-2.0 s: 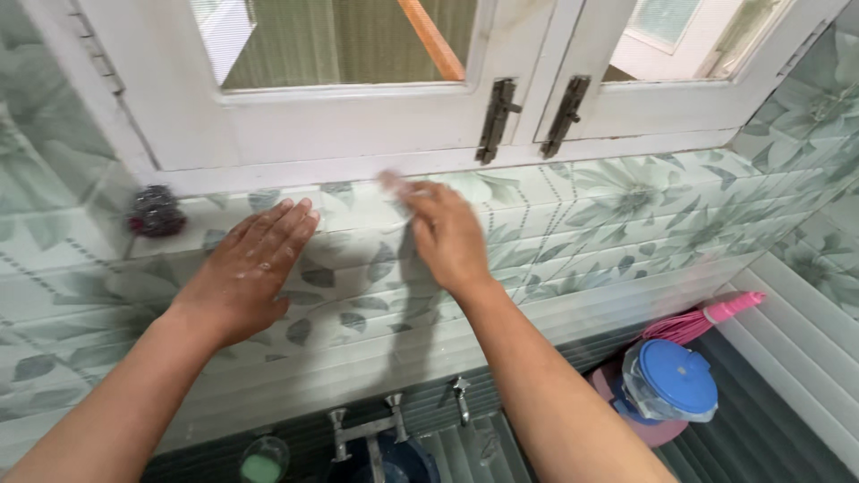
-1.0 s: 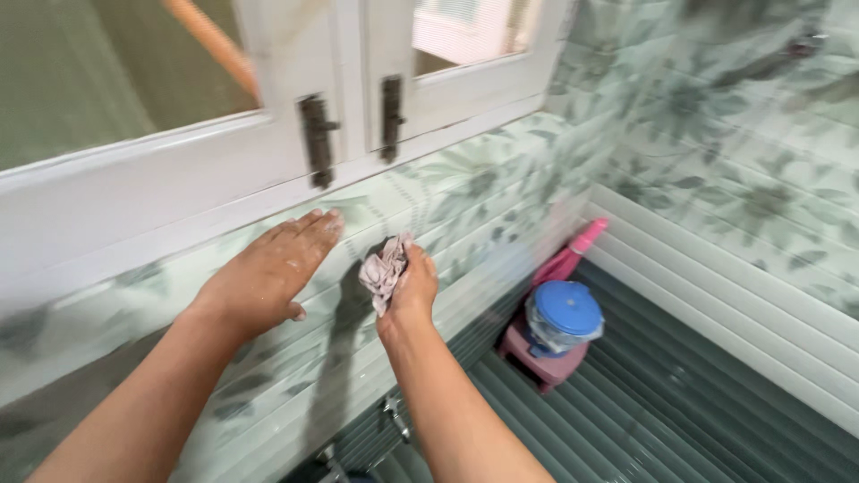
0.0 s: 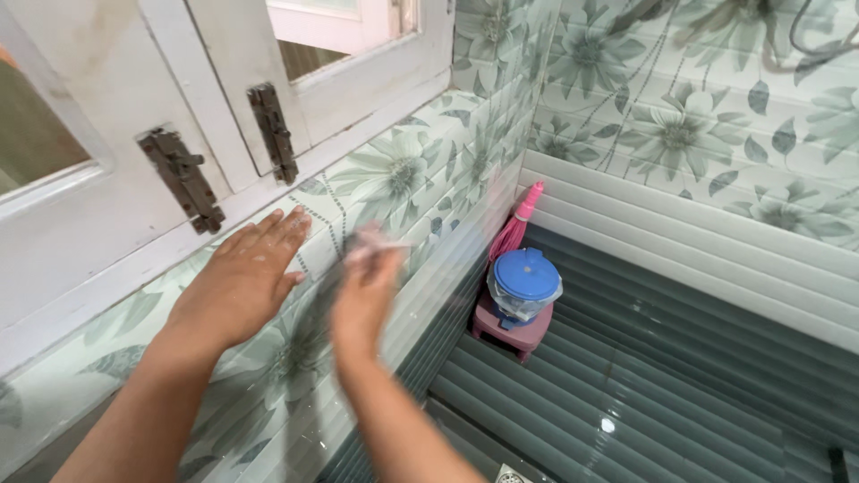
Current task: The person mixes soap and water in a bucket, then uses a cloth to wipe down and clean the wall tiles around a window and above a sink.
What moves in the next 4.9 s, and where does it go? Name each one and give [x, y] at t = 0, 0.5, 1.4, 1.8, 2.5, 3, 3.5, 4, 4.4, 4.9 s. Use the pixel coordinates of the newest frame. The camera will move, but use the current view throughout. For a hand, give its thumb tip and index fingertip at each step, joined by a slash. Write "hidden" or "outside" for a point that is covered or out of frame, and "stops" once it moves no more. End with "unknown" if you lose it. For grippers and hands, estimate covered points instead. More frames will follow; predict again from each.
small pale pink cloth: [369, 247] [386, 256] [404, 210] [432, 163] [452, 164] [479, 124] [498, 94] [512, 36] [518, 31] [523, 35]
left hand: [297, 279]/[305, 221] [316, 253]/[320, 204] [400, 178]/[410, 146] [427, 151]/[435, 126] [457, 132]/[461, 107] [473, 120]/[472, 94] [476, 117]/[472, 52] [478, 105]/[477, 39] [489, 90]/[484, 15] [525, 18]/outside
right hand: [356, 254]/[377, 233] [357, 266]/[371, 250] [398, 206]/[416, 190] [429, 169]/[441, 149] [453, 167]/[465, 150] [481, 126]/[490, 116] [493, 91]/[502, 88] [504, 34]/[520, 16] [512, 35]/[524, 11] [526, 31]/[532, 20]

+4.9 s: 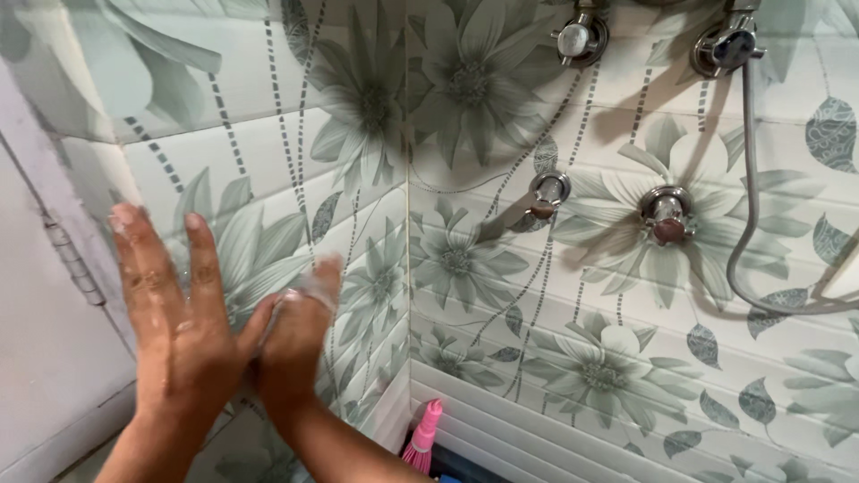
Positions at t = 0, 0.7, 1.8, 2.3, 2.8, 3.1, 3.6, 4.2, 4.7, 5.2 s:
small pale pink cloth: [309, 293] [299, 337] [351, 357] [337, 321] [301, 403] [371, 345] outside outside outside outside
left hand: [272, 298]/[198, 221] [266, 346]/[279, 297] [256, 369]/[275, 326] [258, 356]/[271, 325] [250, 366]/[268, 340] [247, 368]/[266, 341] outside/[194, 428] outside outside unknown
right hand: [306, 293]/[330, 262] [297, 331]/[312, 305] [345, 366]/[357, 341] [313, 348]/[329, 312] [280, 414]/[310, 390] [363, 345]/[373, 333] outside outside outside outside

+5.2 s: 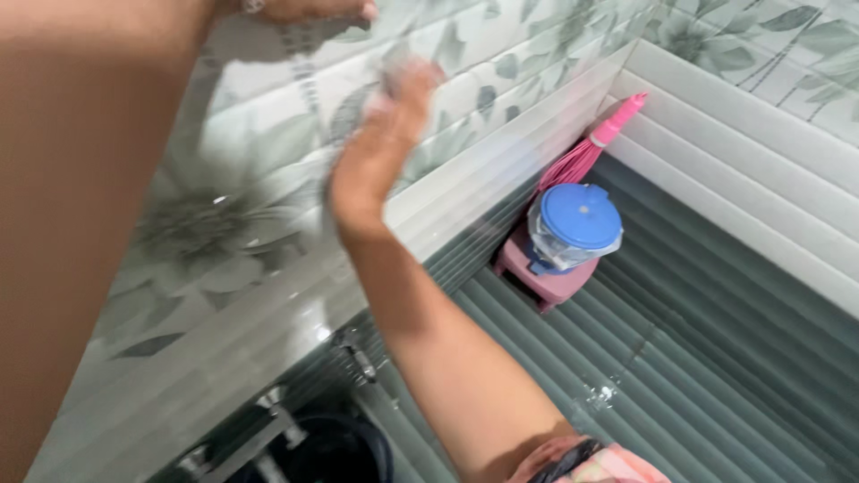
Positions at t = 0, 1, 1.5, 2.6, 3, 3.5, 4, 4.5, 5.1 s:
small pale pink cloth: [397, 78] [137, 247] [3, 152] outside outside outside outside outside outside
right hand: [380, 112]/[408, 81] [102, 270]/[188, 226] outside/[19, 160] outside outside outside outside outside outside

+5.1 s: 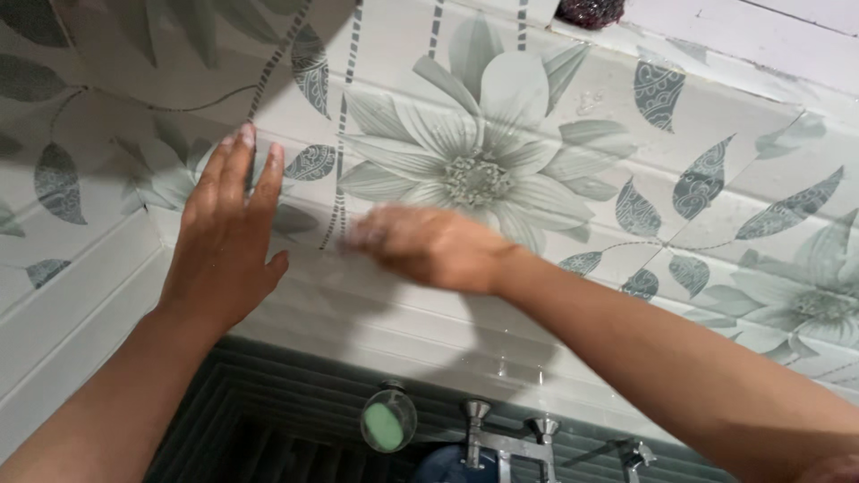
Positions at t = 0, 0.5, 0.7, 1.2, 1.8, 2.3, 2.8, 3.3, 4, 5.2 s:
small pale pink cloth: [357, 239] [278, 239] [333, 108] [288, 267] [204, 219] [180, 126] [310, 317] [210, 266] [363, 314] [596, 326]
left hand: [285, 257]/[273, 149] [282, 263]/[250, 158] [289, 274]/[255, 158] [284, 296]/[242, 186] [260, 301]/[195, 190] [250, 301]/[157, 216] [247, 336]/[199, 247] [238, 340]/[201, 271] [381, 342]/[347, 292] [467, 350]/[468, 301]
right hand: [379, 245]/[343, 221] [317, 247]/[268, 222] [347, 188]/[300, 158] [331, 279]/[315, 274] [253, 244]/[209, 224] [211, 190]/[200, 146] [340, 337]/[306, 327] [243, 298]/[218, 270] [383, 349]/[358, 327] [573, 335]/[580, 316]

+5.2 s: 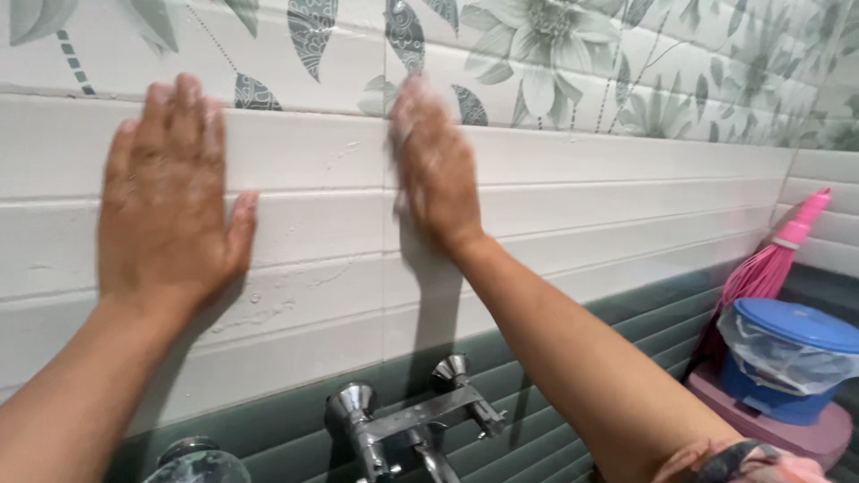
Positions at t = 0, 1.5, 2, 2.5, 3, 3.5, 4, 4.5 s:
small pale pink cloth: [409, 107] [304, 231] [458, 104] [546, 150] [490, 189] [503, 210] [499, 243] [533, 228]
left hand: [248, 195]/[204, 100] [308, 250]/[256, 179] [339, 241]/[295, 173] [401, 255]/[371, 190] [428, 292]/[415, 217] [522, 216]/[517, 216] [491, 214]/[501, 223] [525, 218]/[524, 235]
right hand: [398, 151]/[385, 103] [339, 252]/[301, 220] [455, 154]/[462, 107] [557, 158]/[544, 134] [494, 187]/[487, 189] [518, 177]/[529, 191] [503, 208]/[509, 232] [540, 213]/[532, 216]

